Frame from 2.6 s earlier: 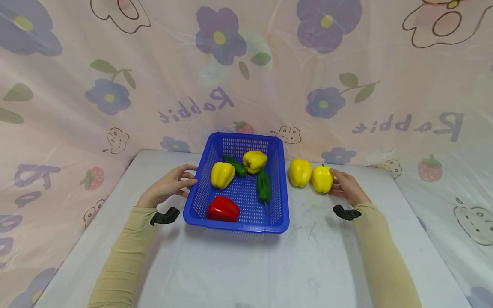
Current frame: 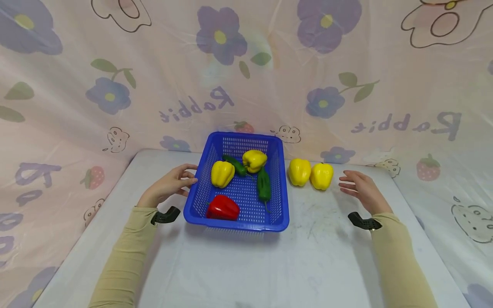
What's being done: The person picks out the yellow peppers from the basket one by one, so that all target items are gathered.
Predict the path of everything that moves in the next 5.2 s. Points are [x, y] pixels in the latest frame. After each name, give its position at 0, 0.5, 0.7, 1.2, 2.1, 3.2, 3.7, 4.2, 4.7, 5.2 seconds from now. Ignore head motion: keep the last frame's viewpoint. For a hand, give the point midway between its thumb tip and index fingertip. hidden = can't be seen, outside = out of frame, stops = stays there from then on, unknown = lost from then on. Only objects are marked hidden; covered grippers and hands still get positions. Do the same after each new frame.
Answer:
right hand: [349, 172] [346, 165] [341, 162] [329, 157] [306, 154] [272, 156] [258, 158] [248, 160] [243, 162] [242, 161]

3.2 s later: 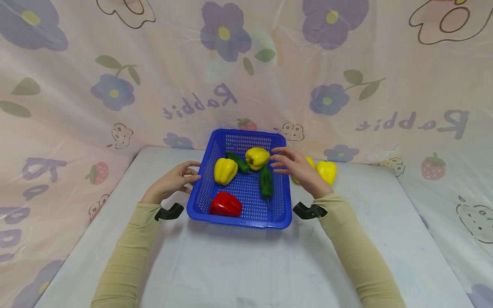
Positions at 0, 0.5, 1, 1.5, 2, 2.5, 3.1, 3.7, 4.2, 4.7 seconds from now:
right hand: [275, 153] [261, 155] [251, 158] [246, 159] [245, 159] [242, 160] [238, 161] stops

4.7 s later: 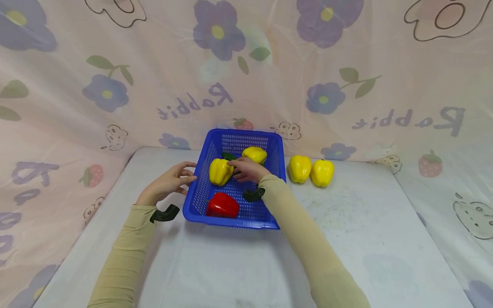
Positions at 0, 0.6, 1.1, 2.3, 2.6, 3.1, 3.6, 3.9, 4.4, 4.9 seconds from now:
yellow bell pepper: [221, 172] [220, 175] [220, 175] [220, 177] [221, 177] [223, 172] [225, 168] [230, 162] [238, 156] [248, 153]
right hand: [233, 163] [230, 169] [230, 171] [225, 169] [227, 168] [229, 164] [231, 159] [235, 153] [244, 146] [255, 143]

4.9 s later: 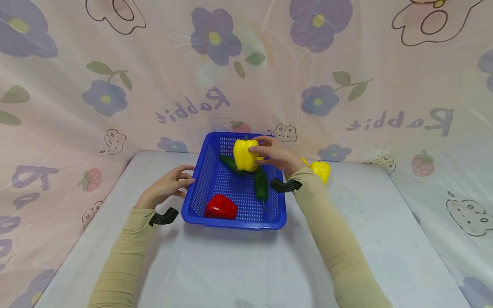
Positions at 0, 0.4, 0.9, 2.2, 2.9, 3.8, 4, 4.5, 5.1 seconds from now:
yellow bell pepper: [246, 155] [252, 155] [264, 157] [292, 163] [305, 172] [303, 190] [302, 194] [301, 200] [300, 202]
right hand: [253, 145] [260, 145] [273, 147] [301, 152] [313, 164] [313, 181] [312, 185] [310, 191] [309, 194]

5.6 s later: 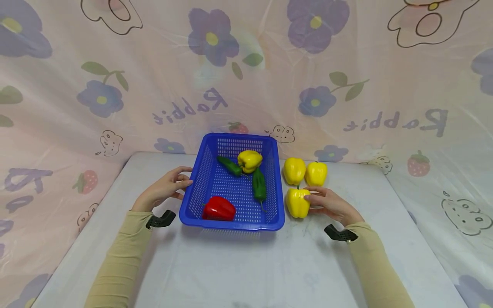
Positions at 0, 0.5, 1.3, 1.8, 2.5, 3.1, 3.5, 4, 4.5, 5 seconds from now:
right hand: [308, 194] [310, 192] [309, 191] [312, 190] [322, 177] [320, 170] [317, 164] [308, 160] [298, 158] [287, 158]

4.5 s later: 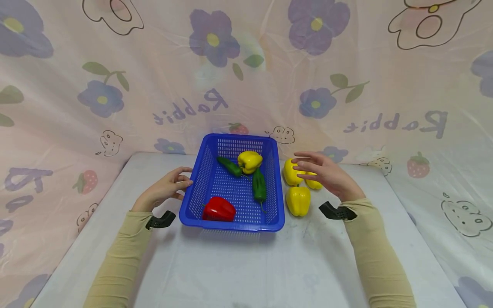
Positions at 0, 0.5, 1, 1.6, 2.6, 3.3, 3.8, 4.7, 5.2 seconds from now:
right hand: [299, 159] [287, 159] [275, 161] [265, 164] [260, 159] [256, 160] [254, 161] [251, 157] [251, 154]

